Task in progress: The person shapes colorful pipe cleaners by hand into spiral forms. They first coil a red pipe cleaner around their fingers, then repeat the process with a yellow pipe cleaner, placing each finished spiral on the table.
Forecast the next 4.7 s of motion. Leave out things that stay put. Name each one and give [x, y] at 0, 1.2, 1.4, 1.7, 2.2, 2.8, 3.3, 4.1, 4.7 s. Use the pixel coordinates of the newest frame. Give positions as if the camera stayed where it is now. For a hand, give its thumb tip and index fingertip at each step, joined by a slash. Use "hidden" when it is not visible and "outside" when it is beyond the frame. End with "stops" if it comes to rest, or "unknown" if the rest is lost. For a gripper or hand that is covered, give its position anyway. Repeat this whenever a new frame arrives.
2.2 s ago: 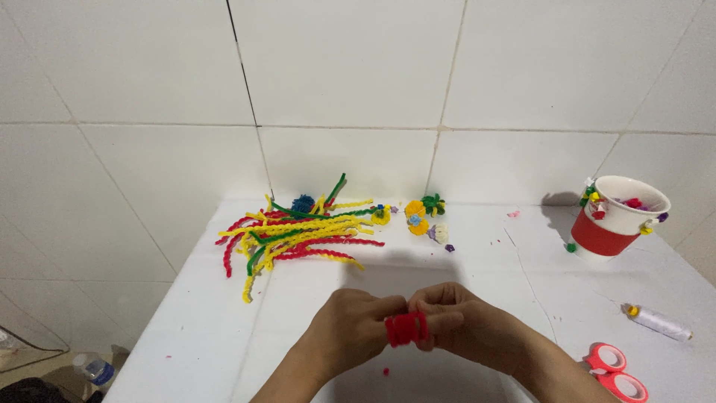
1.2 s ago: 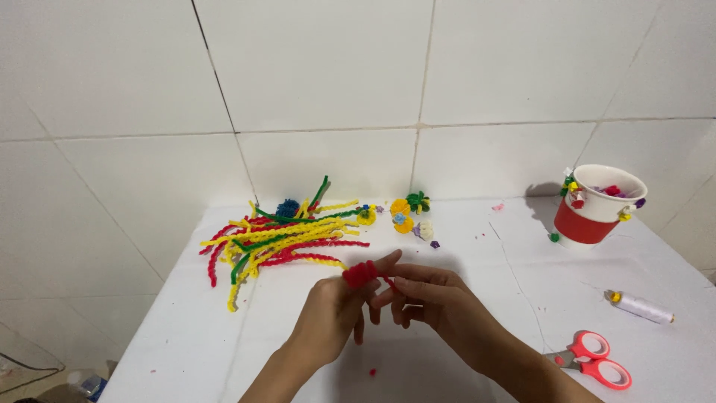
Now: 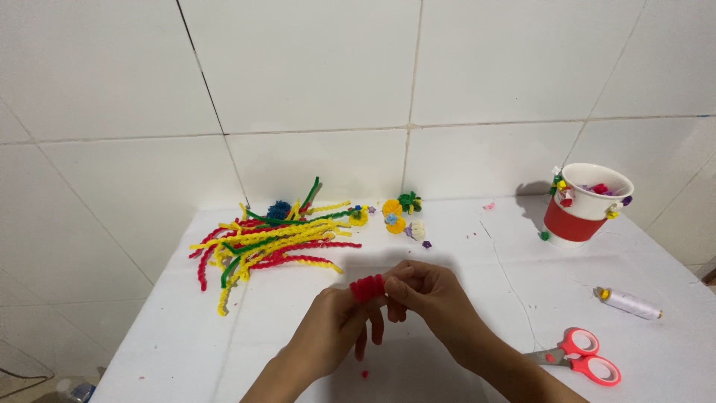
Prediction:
red pipe cleaner: [368, 288] [382, 305] [384, 316] [388, 323] [372, 281] [382, 300] [393, 305] [397, 307] [390, 300]
left hand: [378, 300]/[390, 321] [354, 314]/[362, 318] [353, 323]/[353, 327] [358, 325]/[353, 330] [363, 309]/[364, 324] [385, 341]/[385, 345] [396, 354]/[376, 352] [404, 361]/[390, 352] [395, 353]/[391, 343]
right hand: [384, 279]/[380, 293] [381, 282]/[395, 305] [379, 291]/[397, 313] [379, 298]/[406, 320] [413, 243]/[378, 274] [371, 319]/[362, 284] [377, 323]/[371, 307] [378, 323]/[386, 306] [382, 317]/[379, 301]

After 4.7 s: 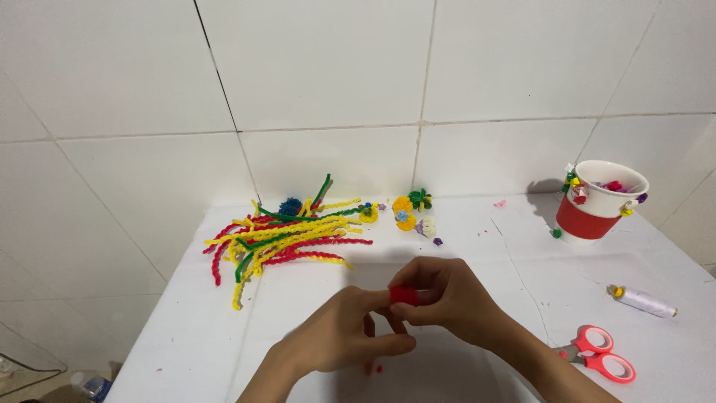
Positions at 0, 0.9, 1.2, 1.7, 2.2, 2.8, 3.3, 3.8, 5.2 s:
red pipe cleaner: [404, 296] [405, 293] [404, 289] [414, 280] [411, 277] [388, 270] [411, 254] [410, 262] [401, 268]
yellow pipe cleaner: [267, 247] [267, 247] [267, 247] [267, 247] [267, 247] [267, 247] [267, 247] [281, 241] [319, 222]
left hand: [410, 347]/[405, 338] [412, 341]/[414, 333] [411, 336]/[414, 329] [401, 309]/[419, 297] [389, 268]/[397, 255] [374, 262]/[380, 254] [323, 253]/[325, 240] [269, 260]/[273, 238] [315, 234]/[318, 224]
right hand: [395, 312]/[392, 296] [403, 306]/[389, 295] [400, 303]/[389, 291] [398, 299]/[399, 279] [393, 296]/[395, 266] [402, 276]/[398, 257] [417, 267]/[417, 244] [421, 264]/[424, 237] [444, 232]/[428, 233]

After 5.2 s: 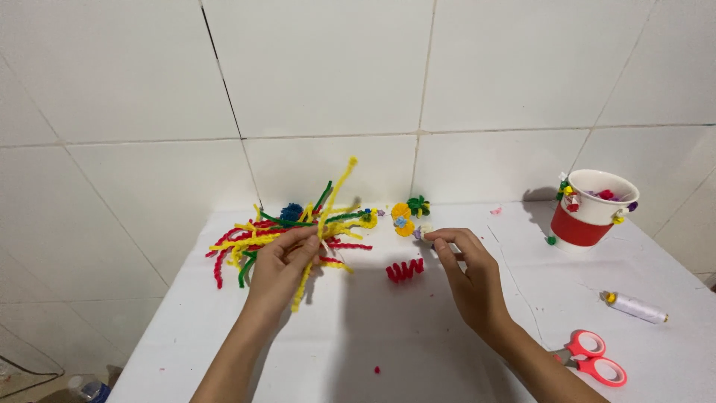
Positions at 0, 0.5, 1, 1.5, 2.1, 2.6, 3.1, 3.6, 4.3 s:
yellow pipe cleaner: [321, 227] [355, 236] [387, 258] [350, 263] [306, 260] [317, 255] [309, 264] [308, 257] [325, 263]
left hand: [316, 239]/[318, 229] [352, 258]/[366, 238] [378, 269]/[392, 258] [346, 249]/[365, 236] [287, 230]/[333, 229] [285, 233]/[333, 231] [305, 235]/[342, 235] [294, 232]/[331, 231] [303, 236]/[343, 239]
right hand: [441, 239]/[426, 239] [393, 280]/[386, 269] [385, 285]/[386, 275] [405, 268]/[409, 266] [433, 245]/[431, 236] [286, 336]/[297, 318] [297, 329]/[314, 340] [306, 334]/[295, 323] [312, 327]/[308, 329]

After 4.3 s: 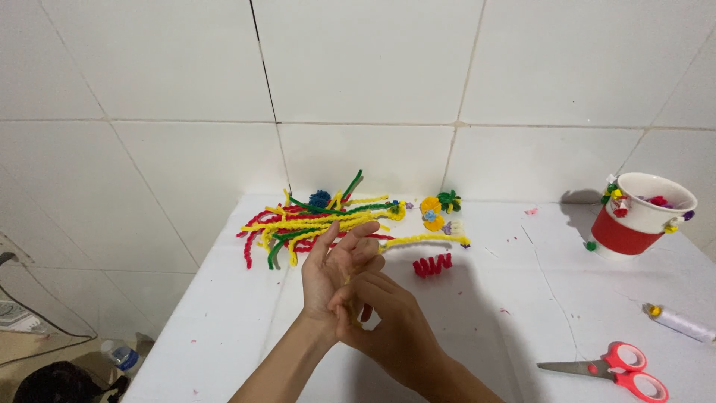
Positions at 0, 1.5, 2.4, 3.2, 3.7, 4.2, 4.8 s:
yellow pipe cleaner: [388, 245] [430, 252] [503, 270] [421, 277] [414, 289] stops
left hand: [337, 222]/[376, 228] [407, 258]/[427, 265] [414, 293]/[408, 306] [414, 285]/[458, 300] [419, 308]/[464, 318] [420, 312]/[471, 326] [423, 304]/[475, 304]
right hand: [342, 312]/[338, 314] [464, 244]/[451, 232] [424, 279]/[407, 272] [444, 274]/[432, 276] [431, 293]/[424, 281] [432, 277]/[425, 273] [423, 287]/[414, 287]

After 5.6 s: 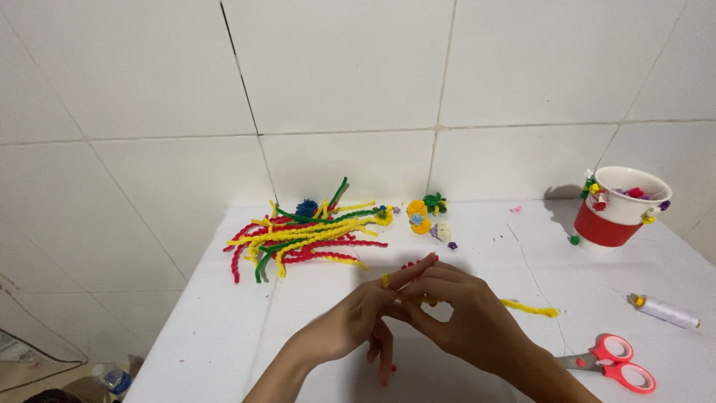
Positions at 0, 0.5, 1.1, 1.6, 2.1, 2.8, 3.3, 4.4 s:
yellow pipe cleaner: [431, 299] [391, 284] [390, 282] [396, 290] [406, 301] [424, 330] [414, 324] [386, 280]
left hand: [398, 293]/[441, 299] [392, 295]/[429, 269] [386, 296]/[426, 254] [392, 304]/[404, 332] [402, 316]/[409, 330] [414, 341]/[458, 331] [403, 344]/[457, 324] [383, 291]/[423, 249]
right hand: [402, 305]/[397, 301] [400, 299]/[409, 298] [410, 293]/[403, 293] [418, 292]/[405, 287] [425, 284]/[410, 291] [427, 306]/[418, 320] [419, 310]/[415, 319] [403, 290]/[399, 302]

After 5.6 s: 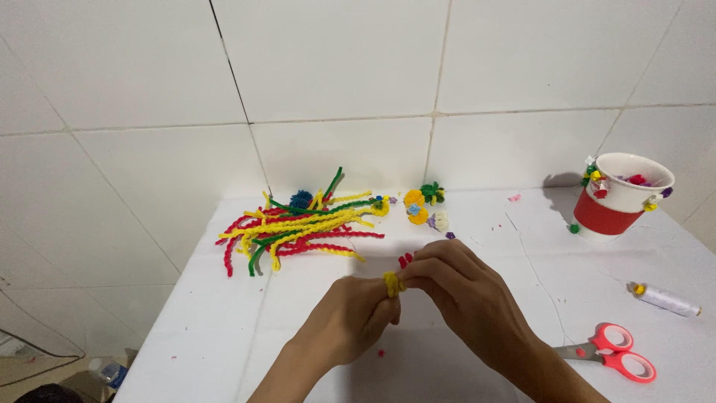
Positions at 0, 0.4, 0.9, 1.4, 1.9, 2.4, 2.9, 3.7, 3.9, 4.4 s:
yellow pipe cleaner: [393, 283] [396, 287] [403, 293] [422, 326] [408, 317] [399, 292] [396, 282] [391, 275] stops
left hand: [385, 302]/[386, 321] [393, 300]/[378, 315] [393, 307]/[380, 319] [410, 339]/[417, 328] [399, 332]/[407, 319] [389, 305]/[413, 293] [390, 294]/[418, 268] [385, 291]/[382, 298] [388, 290]/[389, 292] [385, 289]/[387, 293]
right hand: [411, 280]/[406, 273] [416, 277]/[407, 278] [416, 275]/[405, 282] [421, 303]/[418, 312] [419, 320]/[438, 318] [409, 291]/[411, 308] [412, 278]/[405, 295] [403, 270]/[405, 295] [405, 272]/[404, 293] [401, 275]/[410, 298]

